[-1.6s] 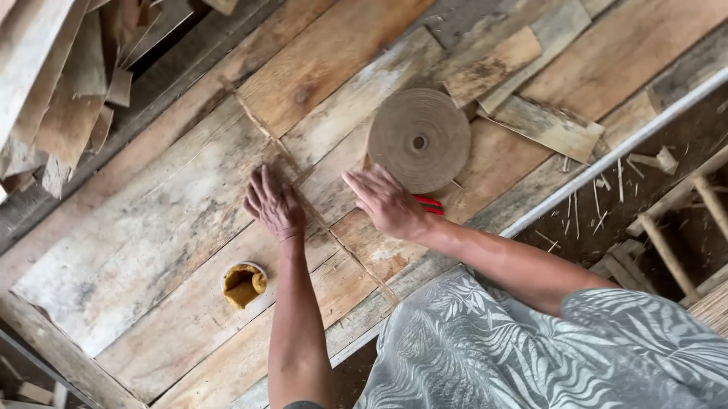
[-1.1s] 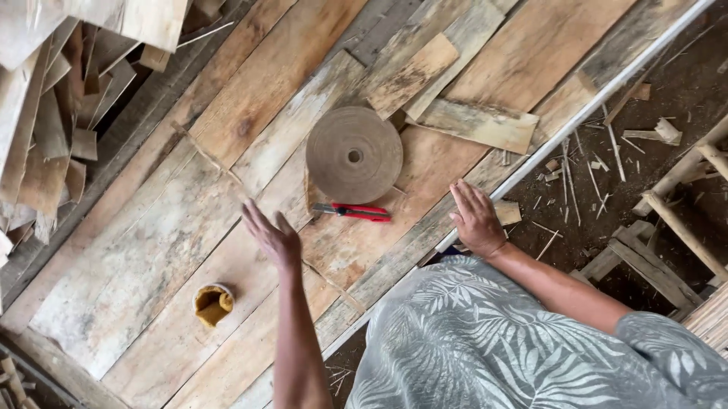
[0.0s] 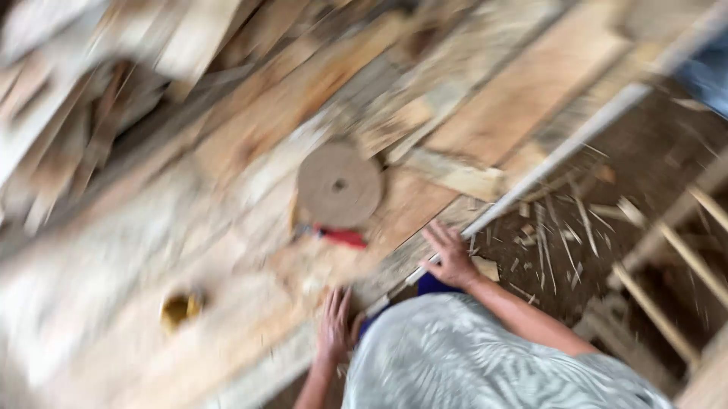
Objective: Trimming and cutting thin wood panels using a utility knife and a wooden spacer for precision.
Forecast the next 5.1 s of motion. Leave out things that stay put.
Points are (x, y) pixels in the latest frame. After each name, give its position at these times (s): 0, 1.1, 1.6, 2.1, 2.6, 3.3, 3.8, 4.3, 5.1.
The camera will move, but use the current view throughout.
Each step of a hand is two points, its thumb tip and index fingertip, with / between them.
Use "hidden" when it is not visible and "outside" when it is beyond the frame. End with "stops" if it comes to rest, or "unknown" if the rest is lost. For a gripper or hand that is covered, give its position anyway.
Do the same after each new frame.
left hand: (362, 314)/(349, 289) (291, 324)/(261, 327) (267, 347)/(236, 358) (232, 390)/(210, 398) (218, 381)/(191, 394) (216, 349)/(186, 344) (220, 351)/(194, 343) (220, 356)/(188, 350) (208, 365)/(193, 356)
right hand: (420, 261)/(423, 231) (442, 268)/(436, 243) (440, 265)/(435, 242) (441, 264)/(436, 244) (427, 266)/(426, 248) (350, 295)/(360, 265) (296, 297)/(285, 280) (311, 348)/(304, 334) (332, 267)/(325, 251)

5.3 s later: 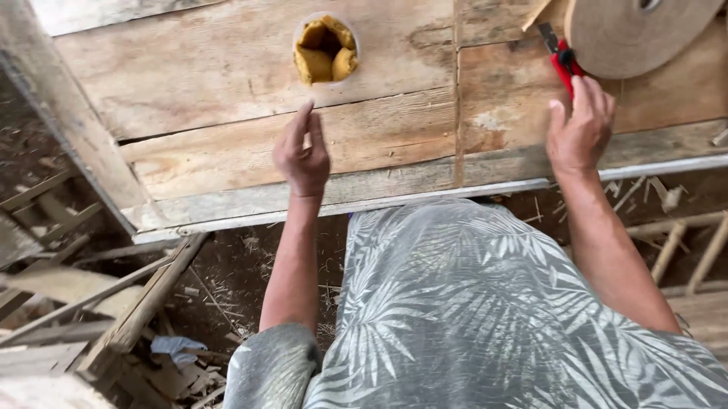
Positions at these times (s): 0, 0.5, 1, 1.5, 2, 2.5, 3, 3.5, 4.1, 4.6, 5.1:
red utility knife: (564, 62) (548, 79) (579, 48) (561, 8) (557, 6) (555, 25) (559, 6) (556, 23) (551, 69) (561, 64) (567, 83)
left hand: (316, 116)/(312, 103) (548, 14)/outside outside outside outside outside outside outside (524, 11)/(509, 12) (504, 64)/(500, 57) (383, 148)/(371, 151)
right hand: (558, 100)/(576, 76) (553, 108)/(579, 80) (604, 63)/(625, 28) (592, 38)/outside (582, 41)/outside (580, 63)/(597, 10) (588, 35)/outside (580, 53)/(592, 9) (565, 99)/(587, 58) (567, 86)/(570, 66) (410, 139)/(409, 130)

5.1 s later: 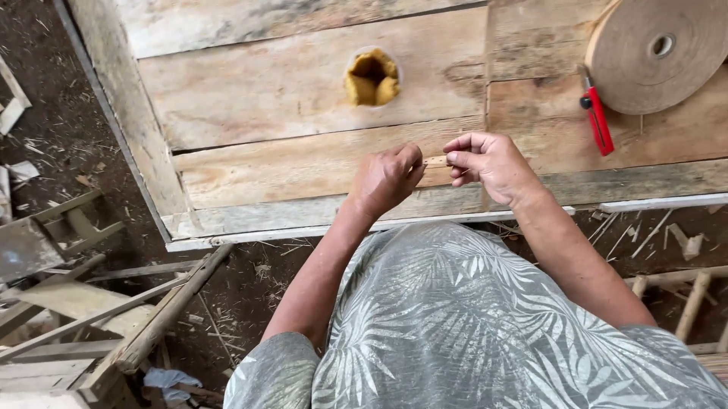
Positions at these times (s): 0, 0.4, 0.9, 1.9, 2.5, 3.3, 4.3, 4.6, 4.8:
short strip of brown tape: (435, 162) (357, 149) (369, 65) hidden (376, 57) hidden (361, 189) (364, 180) (351, 193)
left hand: (423, 164)/(413, 166) (345, 162)/(332, 166) (355, 78)/(335, 43) (350, 73)/(353, 41) (353, 67)/(347, 36) (342, 87)/(313, 56) (347, 180)/(331, 134) (328, 178)/(325, 143) (314, 178)/(318, 150)
right hand: (448, 158)/(447, 150) (375, 138)/(377, 124) (375, 71)/(372, 68) (351, 50)/(373, 67) (399, 60)/(401, 59) (343, 54)/(361, 56) (375, 187)/(374, 182) (377, 181)/(378, 175) (367, 191)/(367, 185)

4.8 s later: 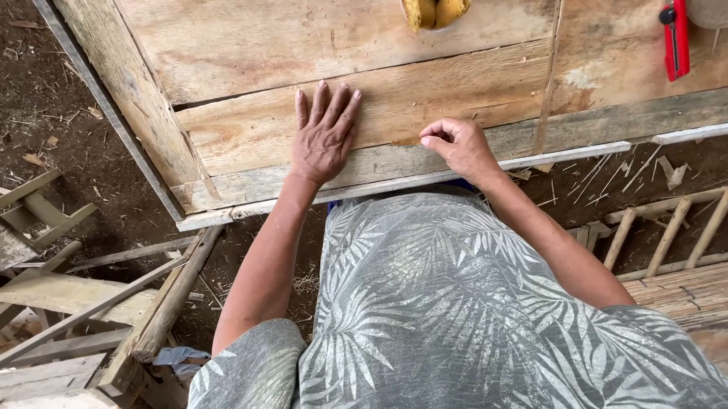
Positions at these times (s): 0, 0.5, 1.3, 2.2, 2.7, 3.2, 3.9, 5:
short strip of brown tape: (406, 142) (408, 154) (391, 150) (396, 142) (397, 142) (393, 141) stops
left hand: (358, 129)/(361, 94) (352, 129)/(363, 98) (362, 122)/(357, 94) (387, 132)/(358, 96) (387, 131)/(356, 97) (388, 131)/(358, 95) (380, 139)/(358, 91) (331, 110)/(312, 80)
right hand: (423, 139)/(422, 132) (419, 149)/(417, 143) (410, 142)/(410, 140) (411, 133)/(411, 132) (412, 133)/(423, 125) (387, 175)/(386, 143) (400, 189)/(407, 146) (403, 157)/(400, 134)

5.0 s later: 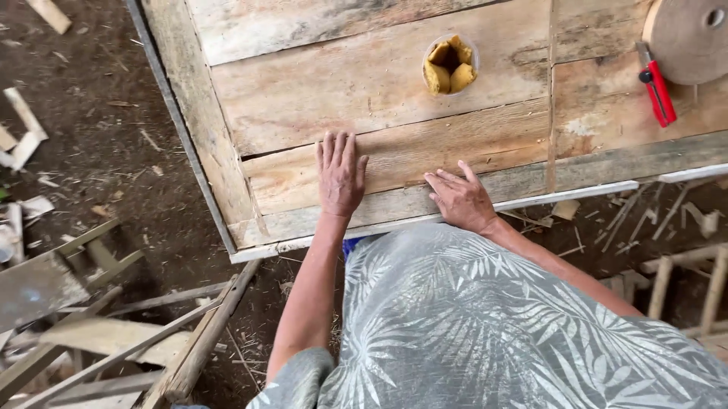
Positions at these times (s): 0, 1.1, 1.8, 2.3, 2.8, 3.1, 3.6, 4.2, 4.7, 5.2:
red utility knife: (656, 87) (690, 49) outside outside outside outside outside (677, 11) (607, 7) (580, 19)
roll of brown paper tape: (696, 32) (696, 32) (713, 21) (694, 40) (679, 54) (624, 79) (623, 88) (623, 82) (635, 77) (635, 77)
left hand: (367, 157)/(353, 135) (426, 150)/(427, 126) (492, 126)/(496, 110) (500, 123)/(500, 114) (530, 125)/(535, 109) (569, 94)/(563, 76) (564, 97)/(565, 94) (544, 45)/(550, 42) (527, 13)/(518, 16) (545, 1)/(534, 2)
right hand: (430, 196)/(427, 177) (635, 97)/(675, 74) (664, 20)/(700, 2) unknown

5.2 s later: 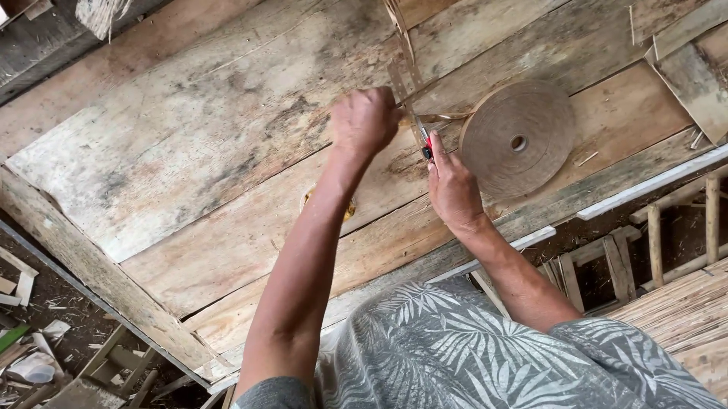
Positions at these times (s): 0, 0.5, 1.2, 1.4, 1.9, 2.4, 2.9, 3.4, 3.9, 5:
red utility knife: (427, 145) (436, 146) (436, 149) (439, 154) (446, 160) (440, 136) (439, 157) (439, 181) stops
short strip of brown tape: hidden hidden hidden hidden hidden hidden (415, 177) (320, 279) (312, 272) hidden
left hand: (399, 114)/(392, 113) (406, 110)/(398, 113) (407, 114)/(403, 114) (405, 111)/(402, 112) (395, 115)/(394, 120) (391, 123)/(385, 116) (409, 182)/(412, 169) (309, 296)/(316, 278) (286, 319)/(293, 290) (329, 207)/(316, 172)
right hand: (434, 170)/(433, 132) (442, 170)/(442, 132) (445, 174)/(442, 139) (447, 178)/(445, 145) (453, 185)/(452, 151) (448, 161)/(446, 126) (445, 184)/(445, 155) (330, 264)/(325, 259) (315, 253)/(314, 250) (330, 202)/(330, 203)

